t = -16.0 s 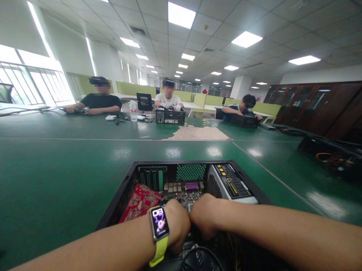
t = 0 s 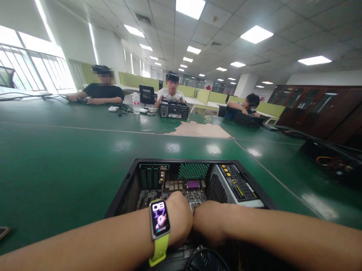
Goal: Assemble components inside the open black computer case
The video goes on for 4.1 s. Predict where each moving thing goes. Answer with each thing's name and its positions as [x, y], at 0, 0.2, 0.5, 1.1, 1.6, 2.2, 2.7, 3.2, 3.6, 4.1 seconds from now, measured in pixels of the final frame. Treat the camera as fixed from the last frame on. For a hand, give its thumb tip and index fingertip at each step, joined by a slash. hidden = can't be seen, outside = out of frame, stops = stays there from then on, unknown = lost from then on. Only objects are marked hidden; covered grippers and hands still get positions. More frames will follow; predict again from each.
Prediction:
right hand: [214, 246]/[206, 237] [205, 242]/[203, 234] [205, 238]/[205, 231] [207, 236]/[204, 227] [206, 237]/[204, 229] [207, 240]/[204, 231] [206, 236]/[203, 228] [205, 238]/[203, 229] [205, 241]/[201, 228] [213, 239]/[206, 230]

